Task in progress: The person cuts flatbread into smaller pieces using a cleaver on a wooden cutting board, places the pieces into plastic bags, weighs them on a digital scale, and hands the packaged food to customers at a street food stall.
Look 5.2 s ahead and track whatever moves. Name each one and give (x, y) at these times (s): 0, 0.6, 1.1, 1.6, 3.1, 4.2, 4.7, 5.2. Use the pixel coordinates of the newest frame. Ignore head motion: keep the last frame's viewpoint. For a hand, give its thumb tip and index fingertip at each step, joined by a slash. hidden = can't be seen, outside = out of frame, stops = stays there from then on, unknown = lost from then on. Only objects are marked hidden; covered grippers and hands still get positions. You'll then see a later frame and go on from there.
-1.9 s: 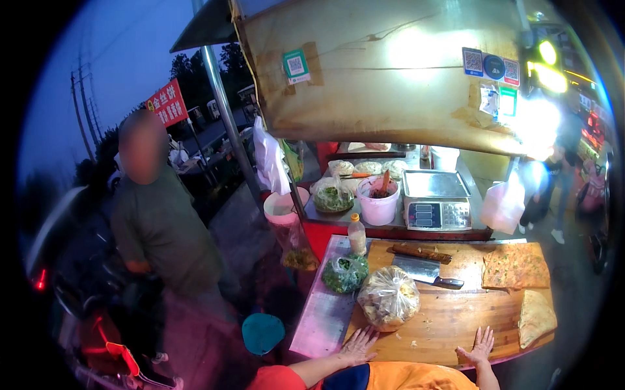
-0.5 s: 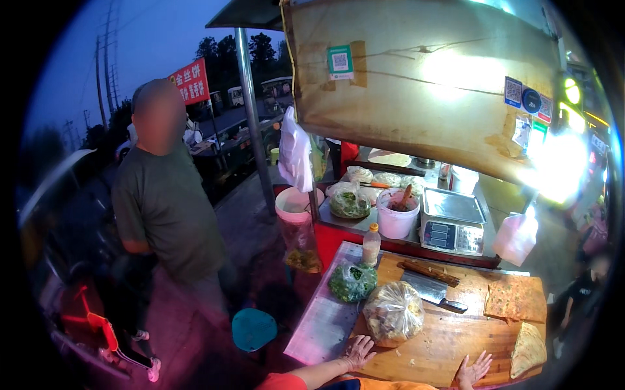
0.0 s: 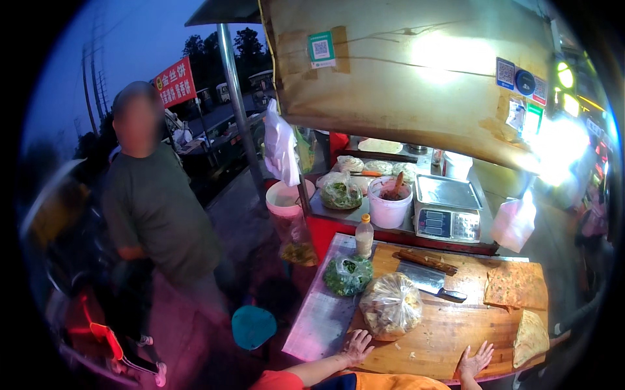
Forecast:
left hand: (374, 346)/(371, 335) (390, 351)/(387, 340) (388, 363)/(390, 344) (443, 377)/(453, 354) (441, 349)/(448, 331) (445, 349)/(449, 331) (447, 350)/(449, 332) (449, 351)/(450, 333)

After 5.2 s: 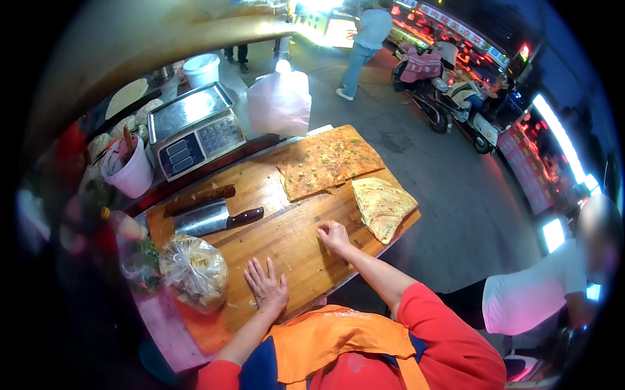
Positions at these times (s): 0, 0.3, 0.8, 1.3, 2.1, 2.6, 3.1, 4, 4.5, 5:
left hand: (286, 277)/(271, 259) (283, 278)/(268, 259) (285, 276)/(270, 258) (284, 281)/(275, 267) (241, 329)/(237, 309) stops
right hand: (319, 230)/(322, 227) (295, 207)/(302, 205) (324, 183)/(327, 173) (260, 286)/(237, 285) (331, 251)/(342, 232) unknown

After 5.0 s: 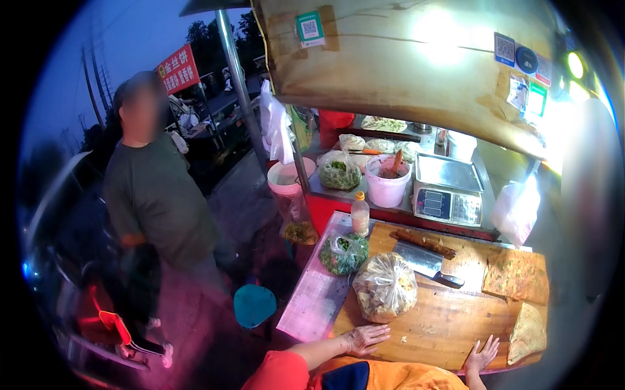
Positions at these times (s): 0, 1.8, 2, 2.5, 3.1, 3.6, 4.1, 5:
right hand: (480, 344)/(494, 335) (451, 336)/(460, 324) (446, 345)/(456, 331) stops

